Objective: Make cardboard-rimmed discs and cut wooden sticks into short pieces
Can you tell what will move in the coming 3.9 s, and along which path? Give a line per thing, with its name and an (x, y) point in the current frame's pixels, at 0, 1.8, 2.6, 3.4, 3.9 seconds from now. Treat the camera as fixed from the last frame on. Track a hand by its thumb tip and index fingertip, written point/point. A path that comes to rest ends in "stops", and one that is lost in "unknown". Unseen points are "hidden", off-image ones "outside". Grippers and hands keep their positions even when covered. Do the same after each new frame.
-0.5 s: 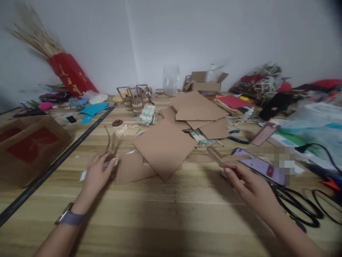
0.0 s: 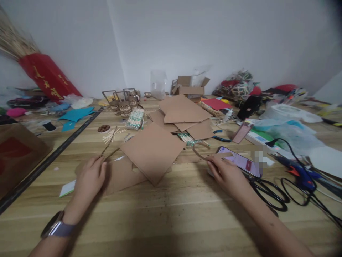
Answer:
square cardboard sheet: (153, 151) (154, 151) (200, 113) (182, 112) (182, 112)
irregular cardboard offcut: (122, 176) (122, 176) (142, 173) (191, 153) (182, 128)
narrow wavy cardboard strip: (109, 143) hidden (105, 160) (105, 160) (105, 154)
narrow curled cardboard strip: (199, 151) (113, 144) (109, 139) stops
left hand: (105, 162)/(106, 158) (118, 156)/(110, 145) (122, 193)/(132, 159) (163, 164)/(152, 143) (101, 161)/(100, 168)
right hand: (209, 163)/(204, 161) (174, 154)/(177, 156) (217, 125)/(217, 118) (201, 130)/(204, 129) (189, 128)/(192, 125)

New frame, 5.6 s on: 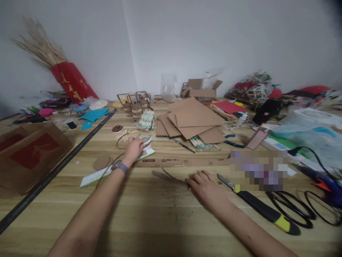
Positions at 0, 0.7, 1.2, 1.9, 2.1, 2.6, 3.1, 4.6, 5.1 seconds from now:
thin white tape roll: (144, 140) (185, 180) (176, 183) (181, 189) (178, 189) (179, 172) (181, 173) (163, 212) (163, 212)
round cardboard disc: (102, 163) (102, 163) (102, 163) (102, 163) (102, 163) (102, 163) (102, 163) hidden (136, 157)
corrugated cardboard strip: (172, 176) (172, 170) (172, 170) (172, 170) (172, 170) hidden hidden (177, 176) (176, 198)
left hand: (146, 144)/(145, 142) (172, 176)/(176, 184) unknown
right hand: (192, 187)/(186, 183) (197, 170)/(196, 186) (194, 185)/(187, 193) (197, 197)/(183, 192) (195, 196)/(183, 195) (179, 184)/(176, 182) (181, 184)/(175, 178) (190, 177)/(191, 181) (194, 203)/(197, 209)

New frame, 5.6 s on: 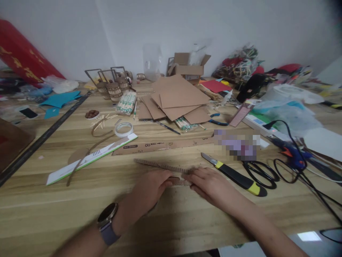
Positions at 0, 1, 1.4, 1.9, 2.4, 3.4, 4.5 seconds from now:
round cardboard disc: (177, 181) (177, 181) (177, 181) hidden hidden (168, 179) (171, 177)
corrugated cardboard strip: (184, 178) (178, 176) (179, 176) (167, 172) (168, 174) (172, 173) (175, 170)
right hand: (193, 186)/(183, 180) (182, 185)/(179, 185) (181, 178)/(184, 175) (175, 176)/(167, 172) (173, 178)/(168, 176) (179, 176)/(174, 174) (182, 173)/(177, 172)

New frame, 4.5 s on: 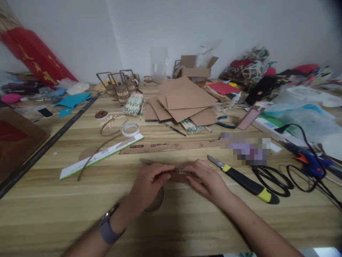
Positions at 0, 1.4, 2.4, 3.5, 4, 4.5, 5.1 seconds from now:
thin white tape roll: (153, 198) (153, 198) (153, 198) (153, 198) (153, 198) (153, 198) (142, 177)
round cardboard disc: (177, 177) (179, 174) (179, 175) (137, 138) (166, 217) (122, 156) (124, 165)
corrugated cardboard strip: (181, 171) (180, 168) (177, 168) (179, 171) (166, 162) (177, 181) (172, 194)
left hand: (168, 173)/(174, 168) (170, 170)/(175, 169) (170, 171)/(175, 175) (136, 144)/(136, 145) (163, 209)/(165, 197) (121, 153)/(119, 153) (137, 186)/(141, 189)
right hand: (188, 174)/(183, 173) (187, 172)/(182, 172) (183, 171)/(177, 169) (201, 155)/(199, 153) (193, 155)/(193, 156) (208, 169)/(205, 170) (204, 192)/(208, 194)

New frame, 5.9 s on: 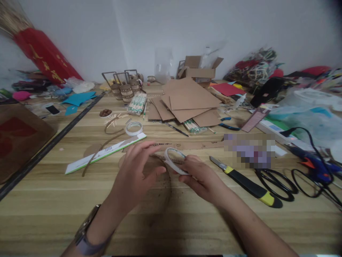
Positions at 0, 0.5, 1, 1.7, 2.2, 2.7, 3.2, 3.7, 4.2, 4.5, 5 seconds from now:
thin white tape roll: (177, 161) (184, 155) (209, 186) (265, 256) (212, 214) (202, 215) (178, 213) (176, 214) (175, 215) stops
corrugated cardboard strip: (168, 198) (168, 198) (167, 197) (196, 191) (187, 194) (179, 195) (190, 194) stops
left hand: (164, 164)/(162, 147) (168, 169)/(171, 174) (165, 170)/(171, 170) (176, 186)/(175, 194) (176, 195)/(177, 199) (150, 212)/(159, 203) (157, 226)/(160, 210) (156, 232)/(163, 214) stops
right hand: (179, 176)/(174, 175) (181, 168)/(176, 160) (209, 147)/(208, 148) (252, 198)/(242, 198) (198, 190)/(198, 189) (191, 192)/(193, 192) (169, 195)/(170, 197) stops

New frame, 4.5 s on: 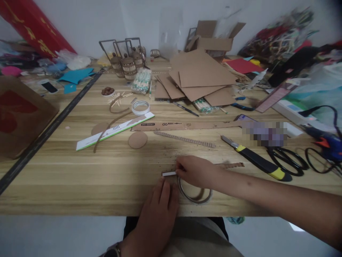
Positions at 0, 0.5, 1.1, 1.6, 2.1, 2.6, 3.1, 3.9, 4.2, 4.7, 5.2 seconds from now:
thin white tape roll: (194, 186) (194, 187) (194, 187) (194, 187) (194, 187) (201, 183) (226, 179) (228, 180) (227, 180) (221, 183) (240, 179)
corrugated cardboard strip: (203, 170) (202, 169) (202, 169) (202, 169) (198, 170) (195, 172) (193, 171) (192, 170) (192, 171) (194, 171) (195, 169)
left hand: (169, 200)/(174, 186) (168, 199)/(174, 187) (170, 199)/(173, 187) (170, 199)/(174, 186) (165, 179)/(171, 179) (165, 177)/(172, 179) (164, 177)/(174, 179) (163, 178)/(177, 175) (160, 177)/(174, 176) (184, 181)/(191, 176) (181, 176)/(189, 176)
right hand: (180, 169)/(180, 173) (179, 169)/(180, 173) (179, 168)/(179, 172) (178, 168)/(179, 172) (177, 170)/(178, 171) (187, 167)/(189, 175) (208, 168)/(208, 174) (206, 167)/(208, 172) (205, 167)/(206, 171) (199, 168)/(202, 174) (217, 168)/(220, 170)

